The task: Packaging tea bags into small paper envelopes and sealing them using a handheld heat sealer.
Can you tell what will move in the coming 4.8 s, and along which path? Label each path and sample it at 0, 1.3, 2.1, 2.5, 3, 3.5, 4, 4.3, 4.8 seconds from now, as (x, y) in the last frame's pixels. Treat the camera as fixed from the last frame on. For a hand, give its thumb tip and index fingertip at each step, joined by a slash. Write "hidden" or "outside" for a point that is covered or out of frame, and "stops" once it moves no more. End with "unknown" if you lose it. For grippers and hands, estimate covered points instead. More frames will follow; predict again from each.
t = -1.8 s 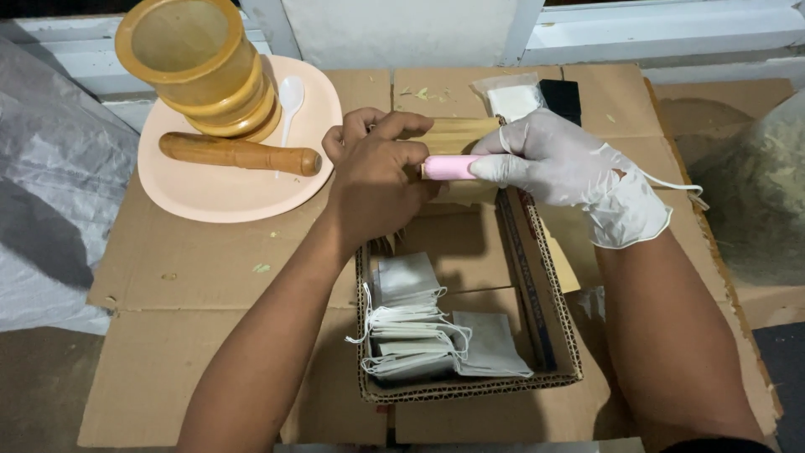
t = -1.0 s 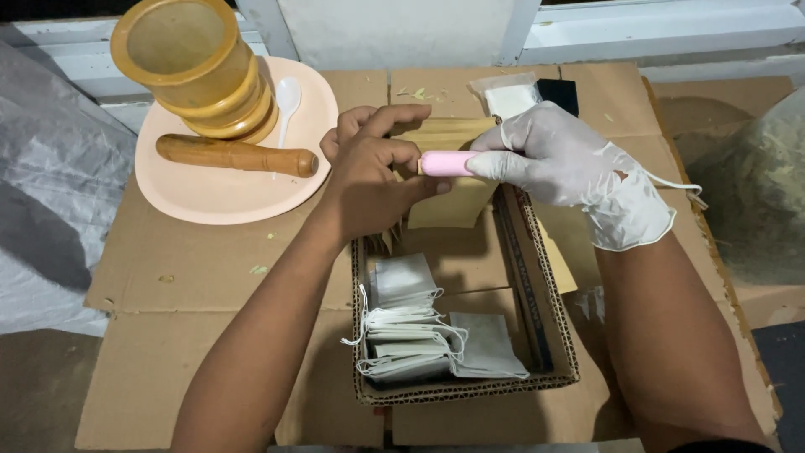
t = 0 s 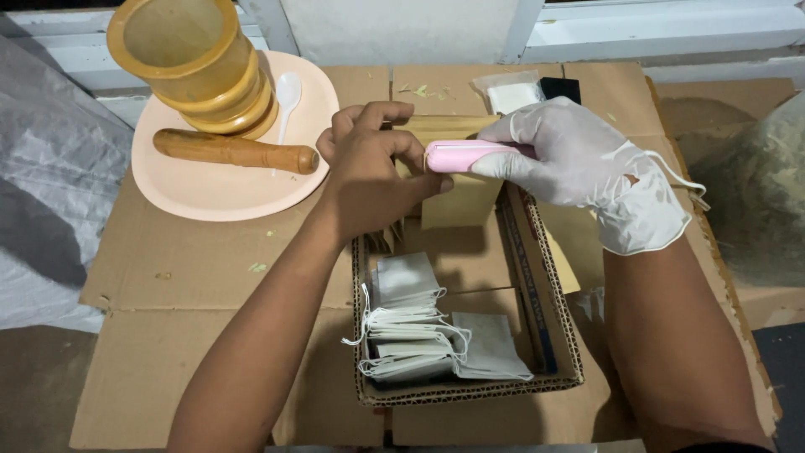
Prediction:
pink handheld heat sealer: (509, 156) (543, 122) (680, 202) (803, 233) (721, 237) (724, 208) (693, 252) stops
small brown paper envelope: (458, 198) (471, 168) (471, 168) (471, 168) (471, 168) (471, 168) (471, 168) (452, 175) (458, 168)
left hand: (450, 183)/(425, 178) (424, 126)/(408, 91) (548, 180)/(554, 123) (625, 194)/(641, 154) (689, 216)/(649, 212) (625, 205)/(610, 200) (433, 169)/(431, 130) (433, 169)/(433, 131) (417, 175)/(429, 129)
right hand: (475, 165)/(467, 152) (507, 147)/(489, 87) (576, 217)/(577, 138) (650, 228)/(666, 153) (640, 232)/(663, 186) (640, 198)/(678, 225) (476, 171)/(471, 113) (457, 158)/(451, 103) (469, 153)/(468, 118)

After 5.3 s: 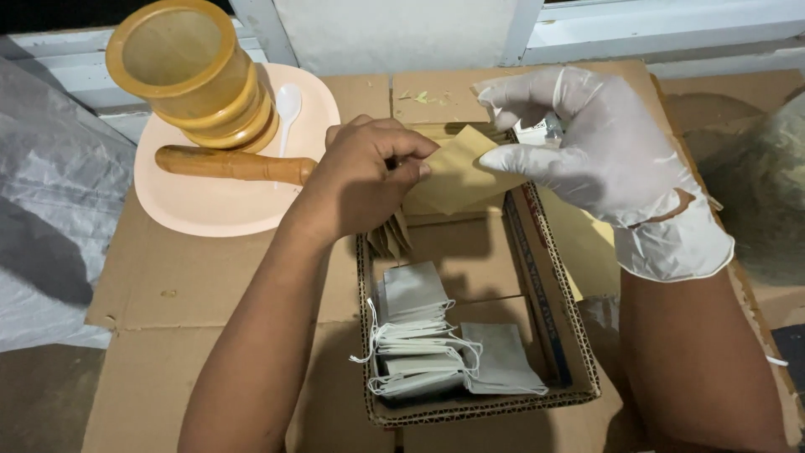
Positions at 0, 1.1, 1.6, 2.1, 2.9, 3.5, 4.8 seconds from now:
small brown paper envelope: (460, 172) (454, 192) stops
left hand: (427, 163)/(440, 169) (411, 183)/(418, 183) (411, 178)/(418, 181) (414, 179)/(419, 177) (413, 178)/(418, 163) (422, 163)/(435, 159) (414, 258)/(424, 262)
right hand: (488, 158)/(484, 104) (493, 183)/(490, 176) (479, 191)/(484, 174) (484, 181)/(488, 167) (487, 181)/(493, 167) (486, 160)/(486, 144) (475, 213)/(465, 199)

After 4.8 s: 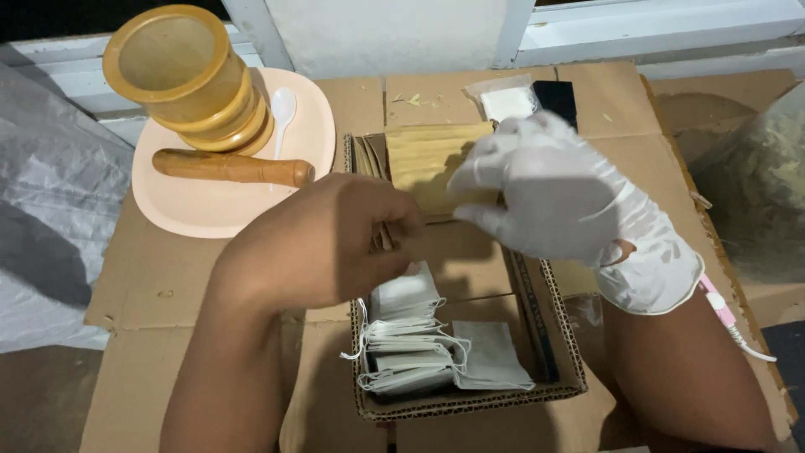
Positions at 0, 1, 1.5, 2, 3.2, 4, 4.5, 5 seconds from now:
pink handheld heat sealer: (712, 294) (712, 294) (712, 294) (712, 294) (712, 294) (712, 294) (712, 294) (739, 276)
white tea bag: (405, 288) (404, 286) (439, 245) (446, 200) (443, 205) (445, 205) (445, 201) (445, 197)
left hand: (401, 255)/(411, 259) (382, 258)/(366, 274) (415, 284)/(406, 246) (409, 224)/(422, 211) (421, 191)/(428, 182) (453, 178)/(450, 167) (577, 247)/(553, 159) (725, 366)/(704, 245)
right hand: (463, 212)/(453, 198) (465, 273)/(412, 283) (473, 246)/(432, 228) (461, 185)/(463, 188) (480, 185)/(470, 176) (467, 175)/(475, 176) (600, 227)/(585, 168) (665, 278)/(682, 230)

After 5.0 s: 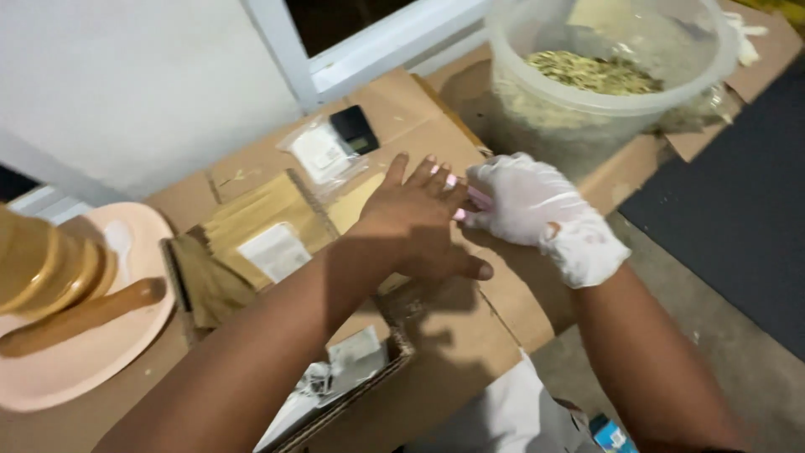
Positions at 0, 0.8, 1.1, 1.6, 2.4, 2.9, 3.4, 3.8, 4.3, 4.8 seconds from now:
pink handheld heat sealer: (481, 205) (492, 197) (453, 187) (304, 163) (269, 212) (276, 207) (279, 209) (290, 223) (286, 210) (274, 190)
white tea bag: (275, 253) (275, 253) (275, 253) (275, 253) (270, 254) (272, 255) (277, 262) (285, 271) (276, 255) (257, 258)
left hand: (494, 277)/(465, 190) (448, 225)/(461, 172) (426, 225)/(424, 160) (211, 248)/(193, 230) (230, 262)/(229, 243) (232, 264)/(236, 251) (237, 267)/(249, 255) (236, 272)/(245, 263) (229, 274)/(241, 264) (210, 260)/(216, 282)
right hand: (466, 225)/(467, 181) (466, 227)/(472, 167) (438, 219)/(435, 169) (309, 188)/(263, 147) (269, 250)/(268, 230) (273, 246)/(275, 224) (278, 242)/(278, 228) (281, 261)/(285, 233) (262, 260)/(283, 230) (264, 223)/(260, 196)

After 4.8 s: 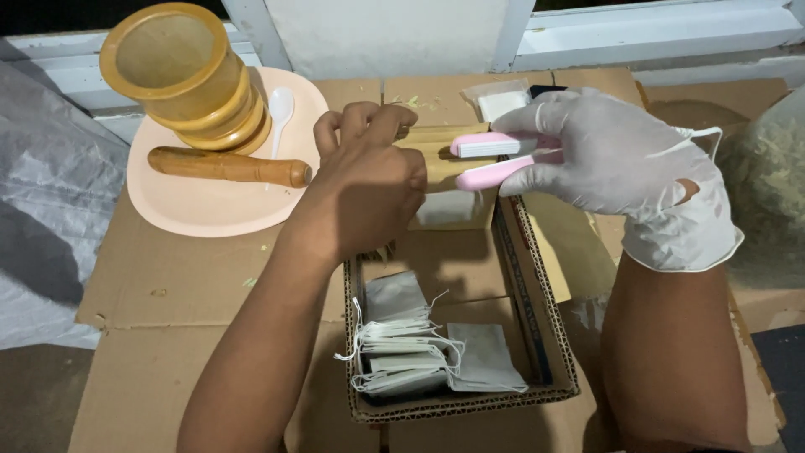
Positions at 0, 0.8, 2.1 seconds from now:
pink handheld heat sealer: (536, 154) (520, 170) (496, 167)
left hand: (411, 188)/(403, 212) (407, 190)/(410, 208) (433, 199)/(414, 203)
right hand: (496, 181)/(488, 146) (504, 194)/(475, 192) (468, 193)/(459, 177)

